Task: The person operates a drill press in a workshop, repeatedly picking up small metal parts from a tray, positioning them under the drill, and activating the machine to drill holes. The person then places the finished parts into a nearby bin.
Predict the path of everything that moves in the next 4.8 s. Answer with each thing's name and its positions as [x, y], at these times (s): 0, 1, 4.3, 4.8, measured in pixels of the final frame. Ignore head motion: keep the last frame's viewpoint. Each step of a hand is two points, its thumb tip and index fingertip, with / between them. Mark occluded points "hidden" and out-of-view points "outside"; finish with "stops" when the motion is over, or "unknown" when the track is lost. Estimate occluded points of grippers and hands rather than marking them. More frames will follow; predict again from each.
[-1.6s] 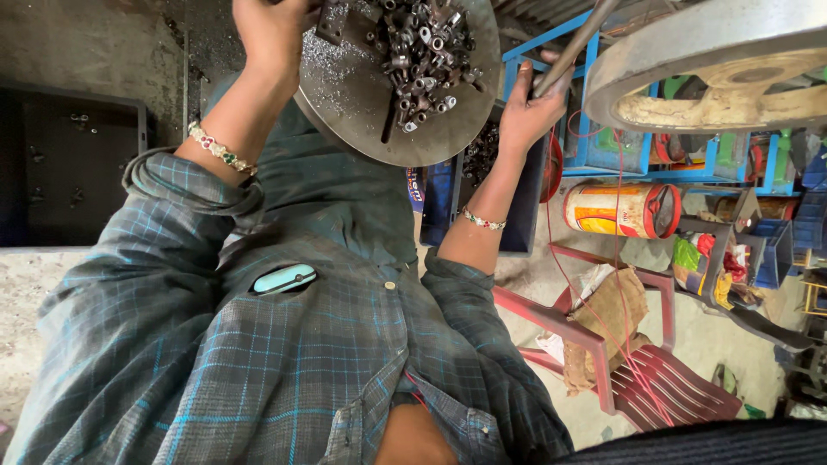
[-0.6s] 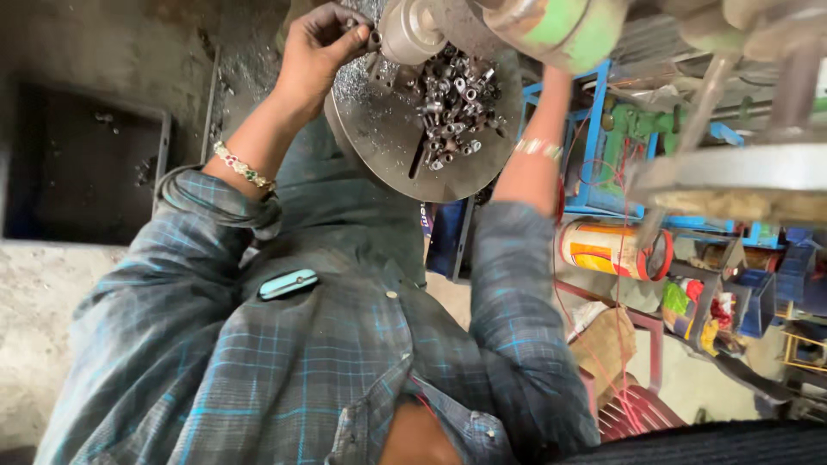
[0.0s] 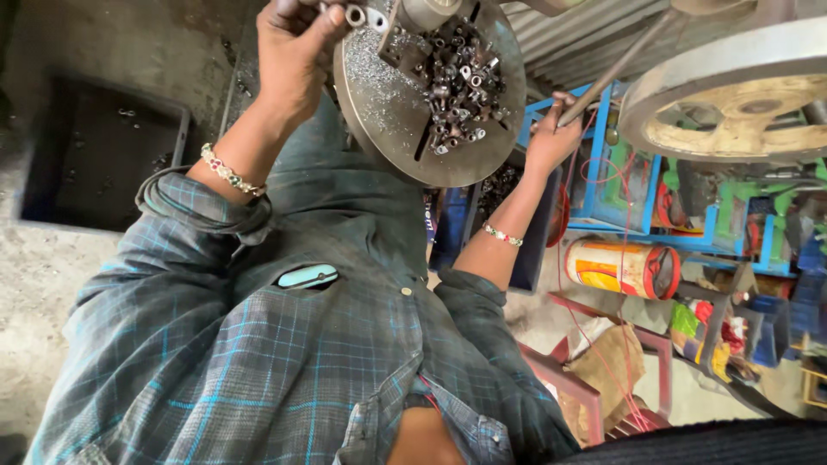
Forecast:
drill press feed lever: [614, 71] [587, 88] hidden hidden
left hand: [337, 13]/[333, 10] outside/[333, 10] unknown

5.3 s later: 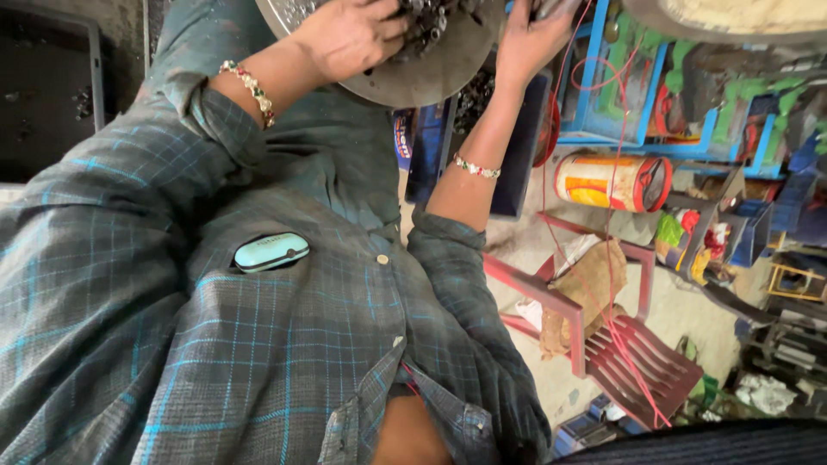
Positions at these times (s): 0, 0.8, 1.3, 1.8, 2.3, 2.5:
drill press feed lever: [549, 8] outside outside [781, 74] outside outside
right hand: outside [543, 3]/outside [551, 18]/[582, 10] outside outside [556, 41]/[603, 29]

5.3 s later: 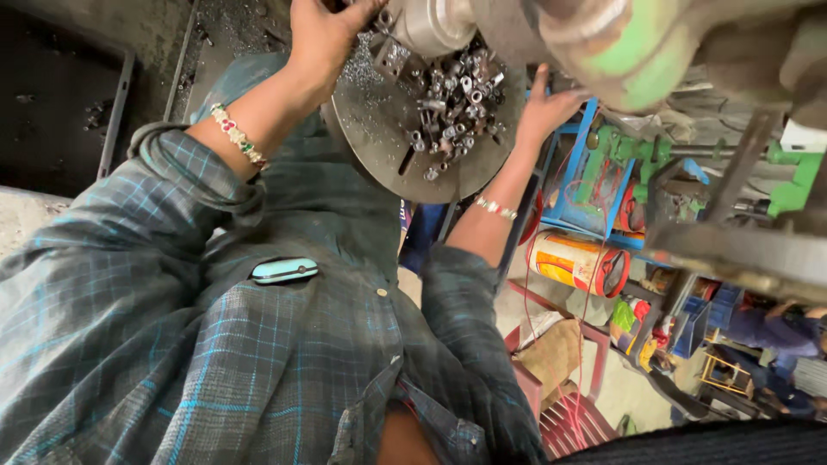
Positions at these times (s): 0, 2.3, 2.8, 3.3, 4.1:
drill press feed lever: [739, 168] hidden [599, 119] [626, 117] [600, 124]
small metal part with holes: [384, 19] hidden [290, 94] [280, 85] hidden

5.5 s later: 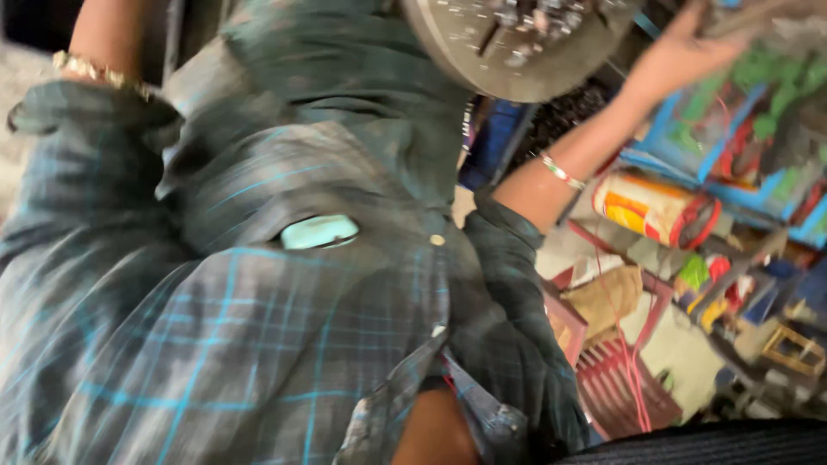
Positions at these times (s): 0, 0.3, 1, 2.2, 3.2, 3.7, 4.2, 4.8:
drill press feed lever: [749, 17] [768, 2] outside outside outside outside outside outside

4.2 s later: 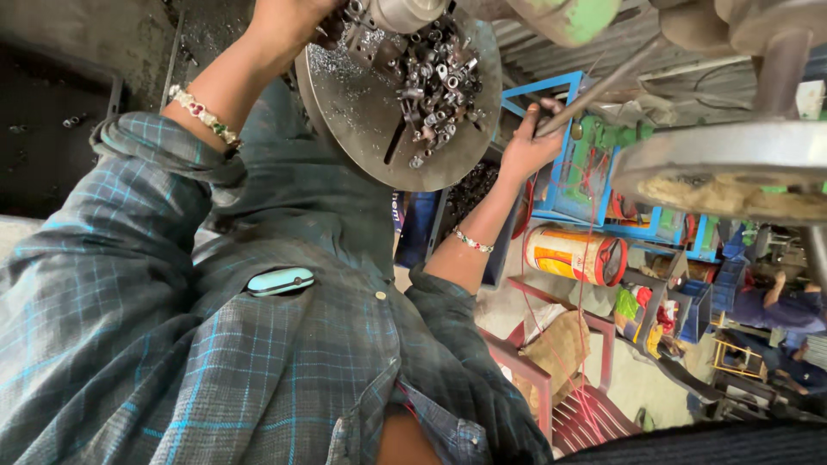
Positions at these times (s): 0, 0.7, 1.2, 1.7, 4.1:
drill press feed lever: [601, 85] [640, 166] [601, 111] [586, 90] hidden
right hand: [535, 104]/[545, 102] outside [546, 144]/[561, 132] [526, 110]/[551, 109] [513, 101]/[533, 113]

